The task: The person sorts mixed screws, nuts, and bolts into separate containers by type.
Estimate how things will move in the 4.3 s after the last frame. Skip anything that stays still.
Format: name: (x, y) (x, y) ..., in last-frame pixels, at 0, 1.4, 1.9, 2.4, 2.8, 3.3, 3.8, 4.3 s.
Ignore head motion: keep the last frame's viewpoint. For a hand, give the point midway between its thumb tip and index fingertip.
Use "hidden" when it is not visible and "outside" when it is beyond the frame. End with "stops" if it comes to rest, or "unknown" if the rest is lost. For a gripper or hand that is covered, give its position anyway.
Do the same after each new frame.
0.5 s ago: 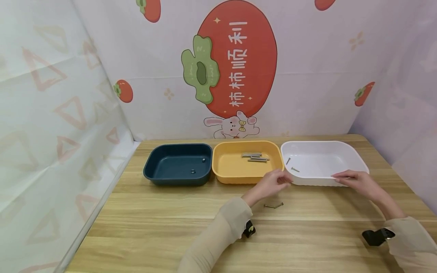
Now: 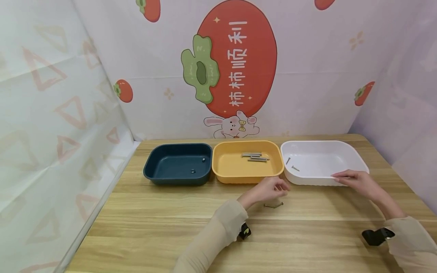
left hand: (289, 194) (272, 206) (270, 208) (271, 209) (271, 209) (271, 209) (271, 209) (273, 206)

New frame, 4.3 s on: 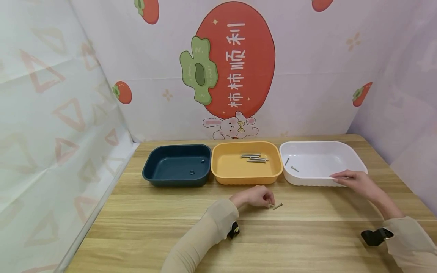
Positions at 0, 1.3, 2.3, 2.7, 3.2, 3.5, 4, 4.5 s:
small silver screw: (271, 206) (283, 198) (294, 185) (297, 179) (299, 173) (299, 171) stops
left hand: (272, 207) (285, 198) (297, 185) (299, 180) (301, 173) (302, 172) (303, 170) (302, 176)

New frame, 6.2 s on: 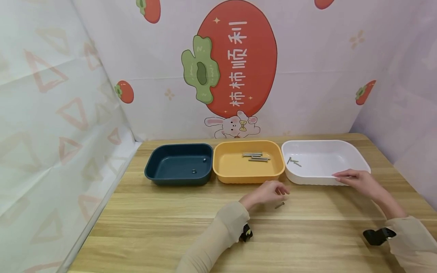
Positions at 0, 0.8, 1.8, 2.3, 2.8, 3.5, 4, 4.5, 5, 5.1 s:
small silver screw: (279, 206) (279, 206) (280, 205) (283, 206) (283, 205) (290, 199) (293, 192) (298, 188) (299, 178) (299, 176)
left hand: (289, 198) (284, 204) (284, 208) (284, 207) (284, 206) (290, 200) (295, 193) (301, 188) (301, 180) (301, 178)

